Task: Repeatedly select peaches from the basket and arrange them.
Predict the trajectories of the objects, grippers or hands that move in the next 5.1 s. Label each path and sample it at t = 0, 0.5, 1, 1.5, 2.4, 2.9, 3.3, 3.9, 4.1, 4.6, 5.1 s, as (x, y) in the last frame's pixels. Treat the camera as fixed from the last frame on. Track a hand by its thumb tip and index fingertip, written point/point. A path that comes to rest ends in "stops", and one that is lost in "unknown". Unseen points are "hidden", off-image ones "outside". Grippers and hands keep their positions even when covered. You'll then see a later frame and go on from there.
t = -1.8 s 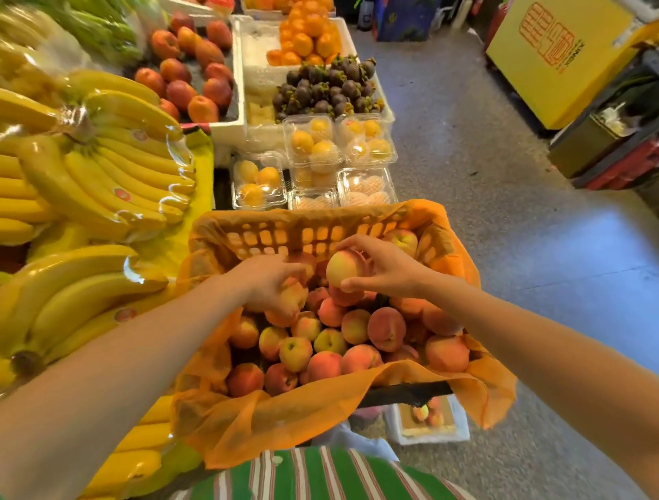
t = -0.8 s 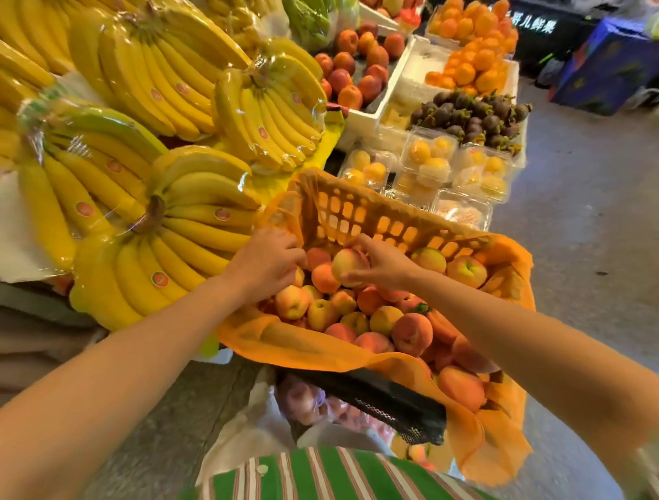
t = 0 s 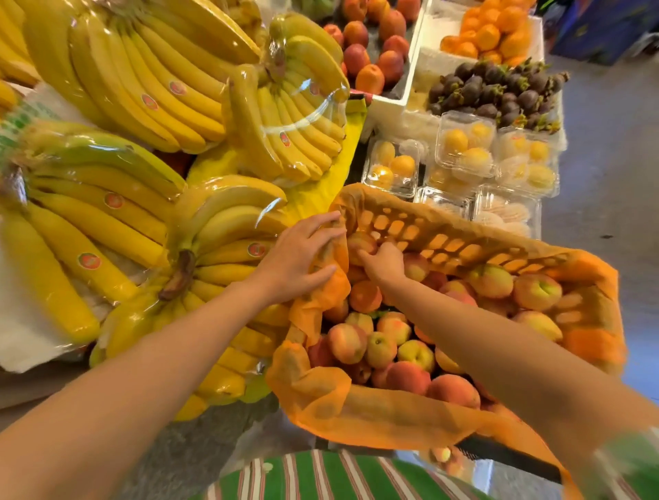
small red peach: hidden hidden (434, 296) (379, 268) (383, 261) stops
large red peach: (492, 374) (492, 374) (492, 374) (492, 373) (491, 372) (473, 350) (369, 307) (352, 308) stops
pink-red peach: hidden hidden hidden hidden (547, 359) (583, 377) (434, 313) (399, 310) (411, 305) stops
yellow peach with red blush: (449, 358) (449, 358) (449, 358) (449, 358) (449, 358) (449, 358) (449, 358) (449, 358) (449, 358) (455, 355) (381, 352)
peach with green leaf: (528, 362) (528, 362) (528, 362) (528, 362) (528, 362) (528, 362) (528, 362) (528, 362) (528, 362) (521, 351) (450, 332)
left hand: (338, 266)/(344, 231) (345, 254)/(353, 225) (351, 248)/(361, 227) (347, 245)/(359, 229) (495, 385)/(503, 350) (488, 366)/(498, 338) (369, 332)/(381, 294) (394, 296)/(387, 280) (441, 300)/(438, 283) (453, 368)/(472, 338) (377, 366)/(389, 337)
right hand: (359, 250)/(371, 261) (397, 271)/(408, 252) (420, 312)/(435, 278) (376, 281)/(383, 249) (522, 386)/(519, 335) (549, 391)/(544, 342) (416, 325)/(422, 291) (399, 313)/(401, 291) (468, 317)/(471, 298) (520, 375)/(513, 321) (448, 350)/(442, 304)

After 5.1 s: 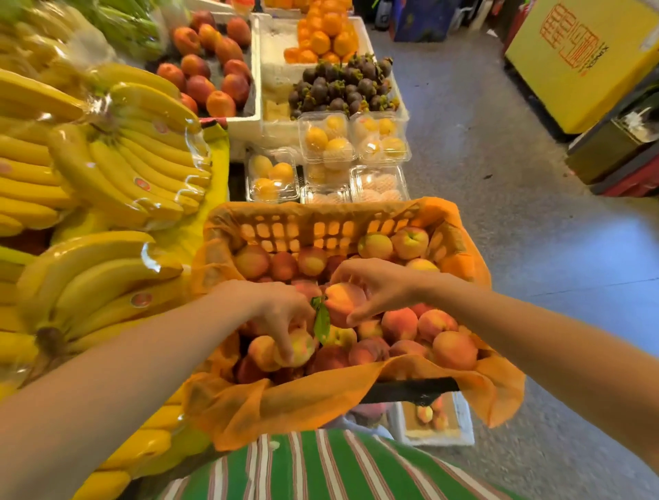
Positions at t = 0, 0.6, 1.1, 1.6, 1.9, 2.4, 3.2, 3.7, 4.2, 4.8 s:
yellow peach with red blush: (297, 346) (294, 366) stops
peach with green leaf: (345, 303) (319, 314) (323, 318) stops
yellow and red peach: (421, 268) (421, 268) (415, 273) (413, 274) (412, 275) (380, 285) (363, 318) stops
yellow-green peach: (375, 246) (375, 246) (375, 246) (380, 251) (373, 255) (319, 270) (332, 274) (334, 277) (325, 275) (325, 275)
large yellow-pink peach: (410, 242) (410, 242) (410, 242) (410, 242) (410, 242) (410, 242) (410, 247) (410, 249) (337, 281) (246, 360)
left hand: (293, 361)/(302, 330) (294, 351)/(291, 344) (360, 266)/(363, 246) (366, 247)/(385, 233) (359, 267)/(377, 239) (318, 281)/(328, 248) (346, 288)/(350, 261) (347, 318)/(353, 277) (302, 273)/(302, 267) (226, 310)/(231, 286)
right hand: (346, 319)/(332, 282) (322, 330)/(312, 296) (412, 280)/(402, 257) (420, 266)/(423, 275) (417, 267)/(420, 275) (384, 302)/(375, 261) (393, 275)/(382, 257) (421, 249)/(414, 239) (346, 299)/(341, 265) (243, 370)/(236, 336)

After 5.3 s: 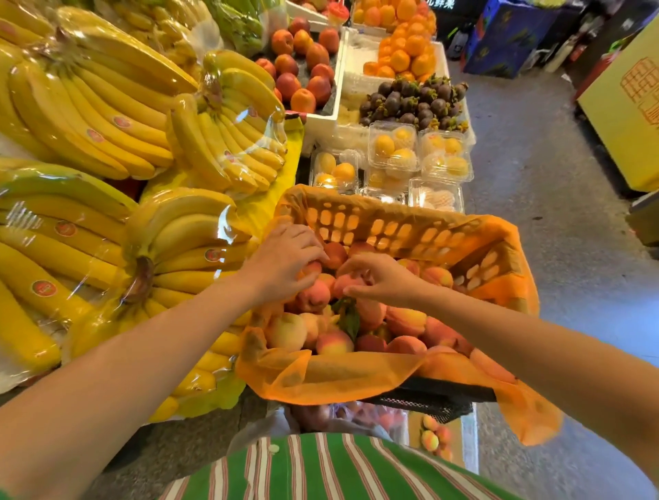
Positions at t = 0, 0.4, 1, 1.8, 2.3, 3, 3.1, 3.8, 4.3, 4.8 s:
peach with green leaf: (369, 309) (370, 308) (369, 294) (349, 251) stops
yellow and red peach: (406, 318) (406, 318) (405, 314) (428, 255) stops
large orange-pink peach: (492, 365) (492, 365) (492, 365) (492, 365) (492, 365) (492, 365) (492, 365) (489, 360) (459, 294) (456, 295)
pink peach: (406, 346) (406, 346) (406, 346) (406, 346) (404, 350) (376, 316) (376, 312) (394, 299) hidden hidden
orange-pink peach: (450, 354) (450, 354) (450, 354) (450, 354) (450, 354) (450, 354) (450, 354) (444, 355) (402, 305) (404, 319)
left hand: (319, 274)/(322, 262) (368, 321)/(380, 287) (375, 311)/(372, 279) (354, 262)/(346, 236) (372, 353)/(377, 336) (373, 325)/(365, 302) (386, 328)/(383, 300) (439, 360)/(455, 352) (402, 324)/(413, 289) (409, 316)/(409, 297)
right hand: (342, 288)/(339, 274) (390, 284)/(372, 255) (403, 326)/(398, 296) (437, 261)/(438, 243) (412, 354)/(396, 336) (388, 317)/(379, 297) (407, 316)/(396, 300) (499, 376)/(461, 341) (466, 304)/(444, 274) (459, 290)/(452, 273)

